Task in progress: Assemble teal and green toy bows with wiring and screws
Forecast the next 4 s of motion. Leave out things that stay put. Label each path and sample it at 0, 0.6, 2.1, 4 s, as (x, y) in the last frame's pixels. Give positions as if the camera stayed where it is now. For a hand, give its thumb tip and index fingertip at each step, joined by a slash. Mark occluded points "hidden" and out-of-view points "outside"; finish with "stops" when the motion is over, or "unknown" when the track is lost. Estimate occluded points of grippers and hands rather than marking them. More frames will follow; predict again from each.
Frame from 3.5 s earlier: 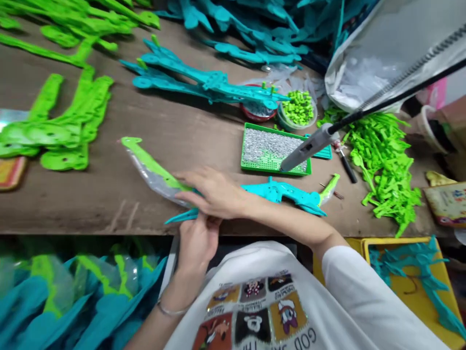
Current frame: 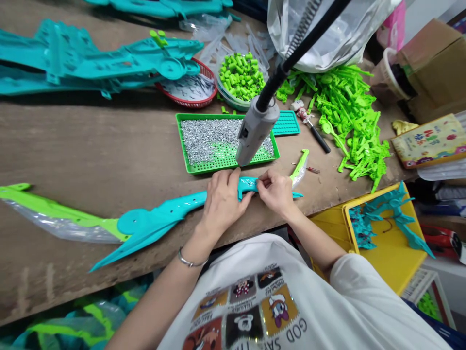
teal and green toy bow: (224, 192) (229, 193) (230, 226) (229, 259)
left hand: (251, 191)/(241, 169) (232, 210)/(219, 176) (194, 226)/(193, 237) (231, 259)/(213, 276)
right hand: (260, 181)/(259, 182) (286, 202)/(284, 190) (304, 212)/(321, 205) (316, 133)/(318, 130)

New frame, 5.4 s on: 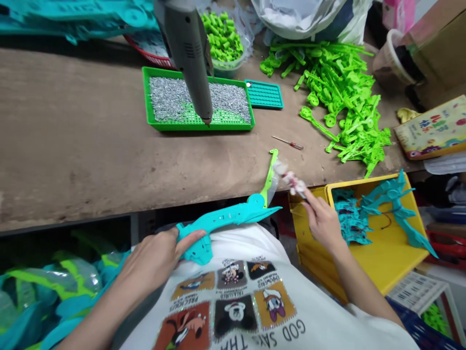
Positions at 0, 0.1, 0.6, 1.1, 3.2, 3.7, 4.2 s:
teal and green toy bow: (195, 238) (195, 239) (232, 227) (230, 231) hidden hidden hidden
cloth-wrapped hammer with black handle: (302, 192) (299, 190) (271, 164) (122, 203) (293, 102) stops
gray electric screwdriver: (189, 53) (189, 53) (189, 53) (189, 53) (189, 53) (189, 53) (27, 25)
left hand: (200, 234)/(174, 257) (200, 233)/(174, 255) (244, 217)/(221, 222) (243, 216)/(230, 205) unknown
right hand: (307, 206)/(305, 188) (304, 202)/(301, 186) (275, 182)/(271, 163) (156, 202)/(126, 190) (255, 108)/(245, 93) (234, 106)/(224, 90) (218, 101)/(217, 88)

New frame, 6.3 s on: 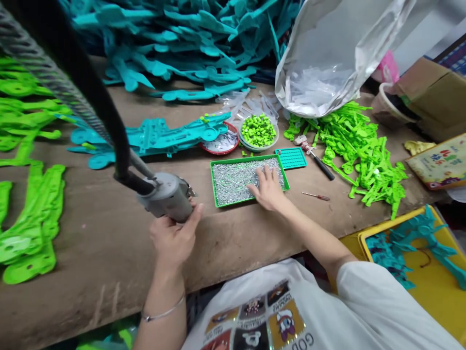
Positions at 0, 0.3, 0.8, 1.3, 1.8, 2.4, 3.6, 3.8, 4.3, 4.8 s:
gray electric screwdriver: (170, 197) (179, 198) (172, 199) (175, 200) (174, 201) (175, 203) (177, 198) (175, 196) (178, 196) (179, 198)
green tray of screws: (249, 180) (249, 179) (249, 180) (250, 179) (247, 180) (247, 194) (244, 184) (244, 183) (247, 186) (246, 181)
left hand: (200, 207)/(193, 203) (208, 208)/(200, 203) (203, 210)/(196, 205) (206, 211)/(199, 206) (203, 212)/(196, 208) (202, 214)/(195, 210) (208, 211)/(201, 206) (208, 210)/(201, 206) (209, 209)/(201, 206) (209, 213)/(199, 207)
right hand: (249, 185)/(257, 168) (215, 207)/(215, 184) (248, 191)/(258, 171) (233, 213)/(230, 197) (258, 174)/(254, 168) (245, 178)/(242, 178) (251, 210)/(248, 211) (251, 209)/(249, 210) (252, 208)/(250, 208) (250, 193)/(246, 194)

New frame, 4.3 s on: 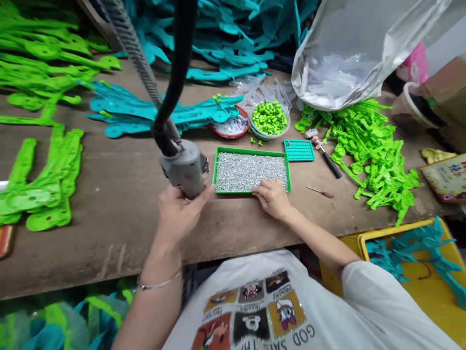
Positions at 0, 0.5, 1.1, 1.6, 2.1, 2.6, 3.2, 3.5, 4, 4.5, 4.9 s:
gray electric screwdriver: (185, 169) (186, 171) (191, 175) (212, 176) (254, 178) (259, 176) (272, 175) (271, 168) (277, 174) (283, 183) (284, 183)
green tray of screws: (252, 172) (252, 166) (253, 172) (253, 172) (251, 172) (253, 173) (253, 169) (253, 164) (249, 162) stops
bowl of small green pieces: (269, 120) (269, 120) (269, 120) (269, 120) (269, 120) (285, 120) (301, 121) (302, 128) stops
left hand: (213, 187)/(206, 184) (213, 191)/(204, 185) (218, 192)/(212, 186) (233, 191)/(225, 186) (258, 191)/(251, 184) (263, 192)/(259, 182) (264, 185)/(264, 178) (264, 179)/(263, 172) (272, 185)/(267, 174) (272, 194)/(270, 180) (272, 193)/(269, 179)
right hand: (255, 194)/(253, 194) (254, 178)/(251, 179) (260, 192)/(256, 191) (274, 176)/(269, 176) (255, 137)/(251, 136) unknown

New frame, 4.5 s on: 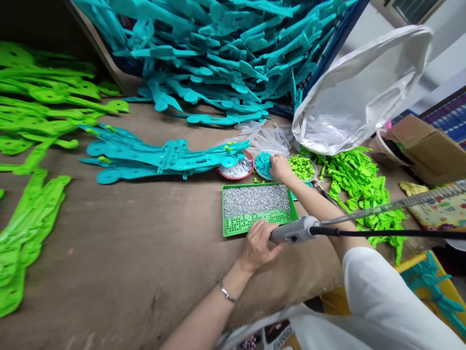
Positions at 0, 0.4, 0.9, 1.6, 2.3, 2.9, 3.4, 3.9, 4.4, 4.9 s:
handful of small teal pieces: hidden (271, 166) (237, 200) stops
pinch of small teal pieces: hidden hidden hidden hidden hidden hidden (274, 161) (251, 196) (247, 202) (247, 202)
right hand: (274, 167)/(270, 163) (267, 170)/(266, 167) (241, 193)/(245, 187) (241, 190)/(246, 186) (237, 196)/(235, 191) (271, 173)/(265, 163) (273, 164)/(270, 161) (250, 193)/(252, 192) (274, 173)/(263, 167) (270, 175)/(262, 171)

